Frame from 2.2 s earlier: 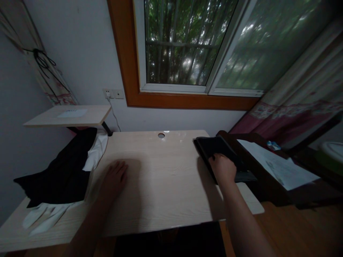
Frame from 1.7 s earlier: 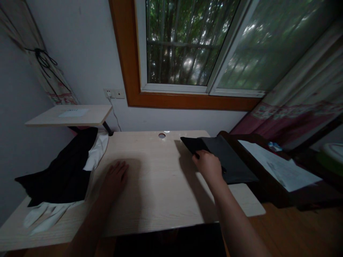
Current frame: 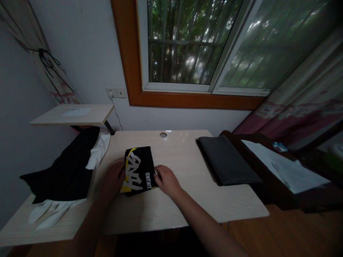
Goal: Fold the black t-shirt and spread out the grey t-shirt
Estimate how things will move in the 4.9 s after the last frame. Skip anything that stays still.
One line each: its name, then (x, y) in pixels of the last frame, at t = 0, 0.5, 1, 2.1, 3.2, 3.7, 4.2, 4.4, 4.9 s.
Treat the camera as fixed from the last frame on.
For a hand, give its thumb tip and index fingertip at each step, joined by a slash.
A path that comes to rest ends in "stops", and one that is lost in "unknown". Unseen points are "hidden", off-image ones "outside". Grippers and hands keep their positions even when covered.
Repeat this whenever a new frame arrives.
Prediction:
black t-shirt with yellow and white print: (139, 170) (142, 169) (145, 166) (154, 170) (143, 164) (150, 173) (157, 164) (158, 164) (166, 176)
left hand: (124, 170)/(126, 163) (135, 170)/(132, 156) (155, 173)/(158, 159) (135, 166)/(133, 156) (158, 180)/(160, 171) (149, 169)/(155, 167) (120, 150)/(118, 146) (125, 151)/(123, 148) (159, 199)/(167, 199)
right hand: (156, 175)/(154, 171) (161, 169)/(157, 165) unknown

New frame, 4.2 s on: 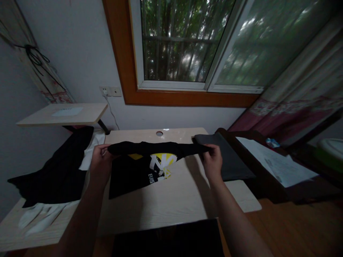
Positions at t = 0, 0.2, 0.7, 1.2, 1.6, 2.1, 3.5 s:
black t-shirt with yellow and white print: (152, 163) (152, 163) (161, 175) (162, 178) (160, 181) (155, 176) (152, 158)
left hand: (114, 149)/(111, 145) (117, 150)/(115, 148) (153, 198)/(161, 198) (144, 175)/(155, 172) (128, 171)/(133, 170) (108, 160)/(112, 158) (141, 139)/(146, 140)
right hand: (204, 150)/(205, 147) (204, 147)/(206, 144) (202, 152)/(202, 150) (173, 166)/(165, 165) (172, 167)/(169, 163) (182, 153)/(183, 154) (167, 159)/(170, 144)

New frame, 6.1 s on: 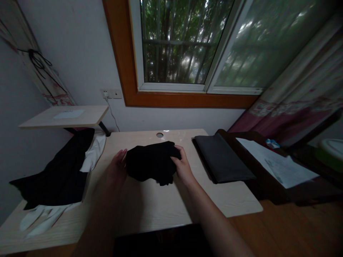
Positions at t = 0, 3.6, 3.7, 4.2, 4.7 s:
black t-shirt with yellow and white print: (153, 162) (71, 159) stops
grey t-shirt with black lettering: (222, 158) (222, 158) (222, 158) (222, 156) (220, 148)
left hand: (121, 153)/(123, 150) (90, 155)/(84, 145) (89, 155)/(86, 147) (121, 167)/(125, 165) (124, 171)/(126, 168)
right hand: (170, 157)/(173, 148) (174, 165)/(170, 163) (184, 161)/(182, 157) (208, 161)/(213, 153) (217, 154)/(220, 155)

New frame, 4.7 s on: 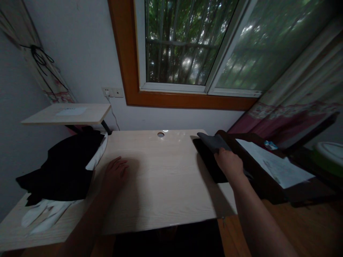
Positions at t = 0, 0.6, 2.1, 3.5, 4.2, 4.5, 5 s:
grey t-shirt with black lettering: (221, 148) (163, 154) (138, 160) (152, 161) (158, 162) (153, 165) (156, 166)
left hand: (126, 169)/(128, 167) (124, 169)/(127, 166) (122, 165)/(123, 160) (127, 171)/(131, 165) (117, 164)/(122, 162) (98, 164)/(100, 158) (98, 166)/(91, 158)
right hand: (218, 154)/(221, 155) (178, 149)/(175, 149) (137, 183)/(137, 168) (183, 159)/(184, 154) (196, 161)/(196, 157) (206, 157)/(206, 154) (220, 156)/(220, 153)

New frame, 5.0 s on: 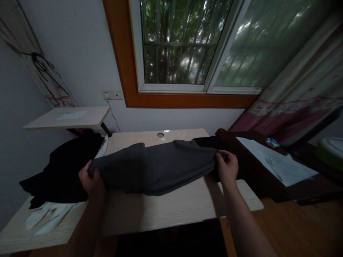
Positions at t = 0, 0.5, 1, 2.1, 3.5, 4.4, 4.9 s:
grey t-shirt with black lettering: (154, 167) (156, 168) (158, 167) (158, 167) (161, 157) (163, 165) (149, 162)
left hand: (98, 169)/(91, 160) (129, 178)/(133, 175) (148, 185)/(152, 172) (131, 137)/(132, 136) (106, 128)/(107, 124) (141, 151)/(140, 154) (122, 125)/(125, 127)
right hand: (219, 155)/(219, 151) (182, 175)/(180, 171) (178, 166)/(173, 162) (154, 156)/(154, 154) (181, 131)/(181, 129) (189, 132)/(189, 132) (164, 154)/(167, 133)

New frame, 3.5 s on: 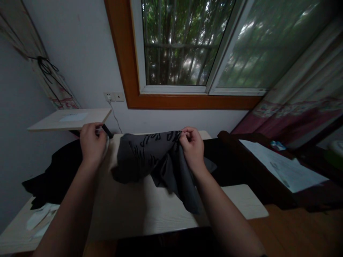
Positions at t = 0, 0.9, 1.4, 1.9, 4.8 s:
grey t-shirt with black lettering: (161, 161) (162, 169) (148, 166) (142, 162) hidden
left hand: (106, 130)/(107, 126) (140, 154)/(139, 157) (121, 128)/(125, 130) (115, 127)/(119, 128) unknown
right hand: (181, 134)/(181, 132) (189, 136)/(189, 135) (163, 157)/(166, 136) (149, 167)/(148, 155) (162, 172)/(157, 171)

